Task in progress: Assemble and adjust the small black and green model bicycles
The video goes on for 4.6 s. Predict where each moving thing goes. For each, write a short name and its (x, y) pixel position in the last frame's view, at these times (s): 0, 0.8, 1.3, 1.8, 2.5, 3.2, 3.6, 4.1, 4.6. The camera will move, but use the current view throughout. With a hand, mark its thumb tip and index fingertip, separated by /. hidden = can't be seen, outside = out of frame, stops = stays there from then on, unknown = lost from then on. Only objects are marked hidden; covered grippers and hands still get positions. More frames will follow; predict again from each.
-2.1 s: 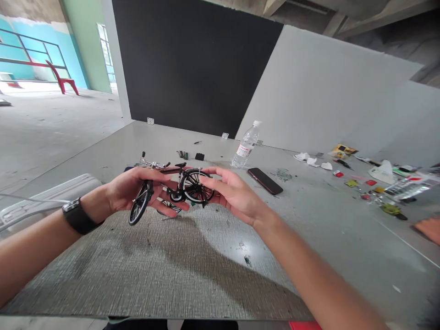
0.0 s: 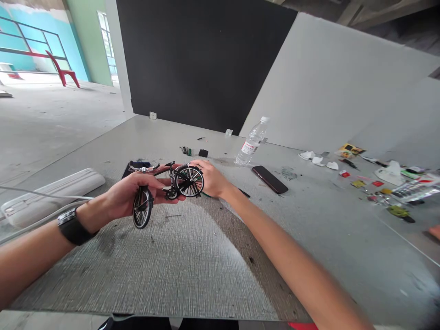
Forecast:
black model bicycle: (167, 188) (170, 203) (175, 217) stops
left hand: (166, 186)/(180, 165) (175, 199)/(184, 178) (180, 212)/(188, 190) (179, 209)/(186, 188) (180, 211)/(189, 190) stops
right hand: (190, 179)/(184, 167) (211, 238)/(216, 237) (208, 230)/(213, 227) (211, 199)/(211, 205) (207, 209)/(200, 206) (202, 205)/(200, 203) (207, 206)/(199, 207) (203, 205)/(201, 205) (203, 206)/(200, 205)

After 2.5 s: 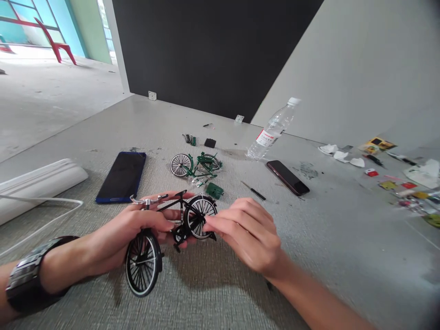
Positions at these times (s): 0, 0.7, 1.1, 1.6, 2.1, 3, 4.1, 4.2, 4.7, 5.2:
left hand: (178, 227)/(191, 193) (180, 230)/(187, 190) (180, 230)/(189, 193) (180, 229)/(188, 191) (181, 230)/(188, 192) (179, 226)/(189, 189) (181, 221)/(188, 187) (181, 225)/(189, 189) (180, 230)/(193, 194) (181, 236)/(190, 201)
right hand: (215, 224)/(207, 223) (209, 218)/(206, 217) (215, 220)/(204, 223) (210, 219)/(208, 220) (210, 219)/(206, 220) (213, 219)/(209, 218) (216, 219)/(206, 215) (215, 218)/(208, 217) (204, 227)/(213, 223) (202, 232)/(211, 218)

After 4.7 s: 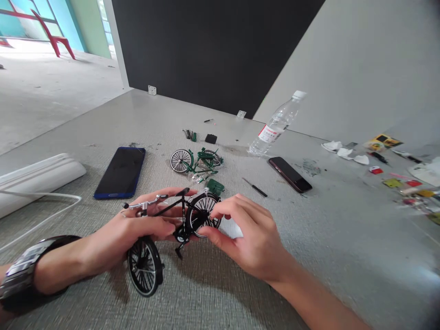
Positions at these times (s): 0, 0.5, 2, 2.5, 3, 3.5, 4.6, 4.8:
black model bicycle: (173, 229) (175, 235) (174, 235) (175, 232) (174, 229) (177, 226) (176, 216) (175, 216)
left hand: (180, 227)/(193, 190) (180, 233)/(191, 197) (179, 234)/(192, 197) (179, 230)/(193, 195) (181, 223)/(187, 189) (182, 246)/(188, 187) (184, 214)/(181, 181) (184, 212)/(181, 182)
right hand: (204, 224)/(214, 220) (203, 229)/(212, 215) (212, 231)/(207, 221) (227, 226)/(212, 224) (216, 212)/(217, 212) (221, 206)/(217, 205) (171, 261)/(166, 264) (168, 264)/(165, 261)

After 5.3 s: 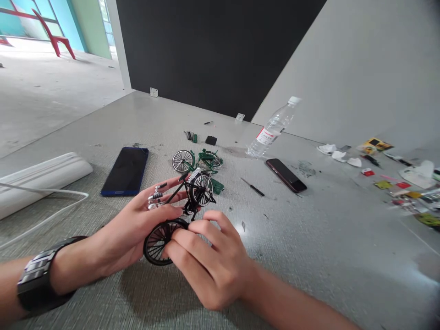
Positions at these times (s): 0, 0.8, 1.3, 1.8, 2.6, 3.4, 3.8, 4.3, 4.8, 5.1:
left hand: (188, 205)/(184, 181) (189, 210)/(186, 187) (190, 212)/(187, 188) (189, 213)/(188, 188) (190, 213)/(188, 191) (190, 210)/(188, 187) (187, 208)/(186, 184) (189, 207)/(187, 182) (192, 204)/(190, 181) (192, 204)/(190, 183)
right hand: (175, 254)/(169, 249) (173, 267)/(168, 262) (173, 262)/(170, 263) (176, 264)/(171, 262) (173, 263)/(167, 264) (174, 254)/(167, 253) (176, 246)/(172, 246) (172, 246)/(169, 241) (175, 242)/(174, 243) (173, 245)/(164, 243)

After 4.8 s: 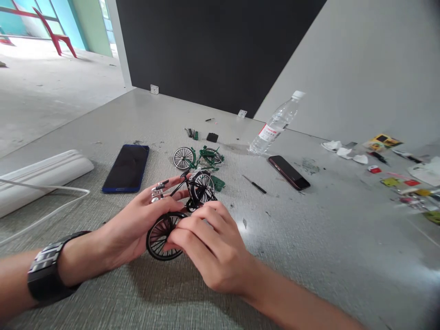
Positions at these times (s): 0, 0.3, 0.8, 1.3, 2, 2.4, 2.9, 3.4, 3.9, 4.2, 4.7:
black model bicycle: (181, 207) (181, 207) (180, 207) (180, 205) (180, 205) (180, 205) (180, 204) (180, 199) (180, 195) (180, 189) (182, 187)
left hand: (193, 201)/(190, 178) (192, 201)/(191, 180) (193, 201)/(191, 179) (193, 200)/(191, 179) (194, 200)/(190, 177) (193, 202)/(190, 178) (192, 200)/(189, 178) (188, 196)/(185, 171) (188, 195)/(186, 166) (185, 187)/(187, 156) (188, 186)/(191, 153)
right hand: (175, 238)/(174, 240) (173, 242)/(164, 239) (172, 238)/(171, 232) (178, 234)/(171, 232) (173, 235)/(175, 231) (171, 236)/(177, 231) (168, 236)/(175, 233) (131, 325)/(124, 301) outside/(91, 293) outside/(157, 247) (204, 245)/(196, 234)

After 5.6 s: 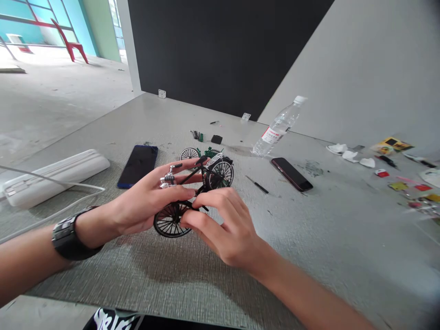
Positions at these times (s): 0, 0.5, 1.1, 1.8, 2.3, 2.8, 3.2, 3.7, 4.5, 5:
black model bicycle: (192, 190) (192, 188) (198, 203) (202, 211) (197, 215) (196, 213) (200, 212) (213, 128) (207, 134) (208, 135)
left hand: (199, 189)/(201, 161) (199, 189)/(204, 162) (206, 214)/(228, 183) (205, 225)/(217, 184) (184, 239)/(199, 201) (178, 218)/(174, 223) (180, 221)/(181, 218) (199, 139)/(198, 129) (197, 140)/(199, 133) (197, 142)/(198, 131)
right hand: (192, 216)/(184, 217) (190, 217)/(187, 207) (187, 220)/(205, 169) (192, 219)/(209, 188) (192, 220)/(208, 196) (191, 235)/(209, 187) (231, 220)/(224, 202) (231, 140)/(231, 124) (219, 143)/(219, 133) (224, 144)/(223, 132)

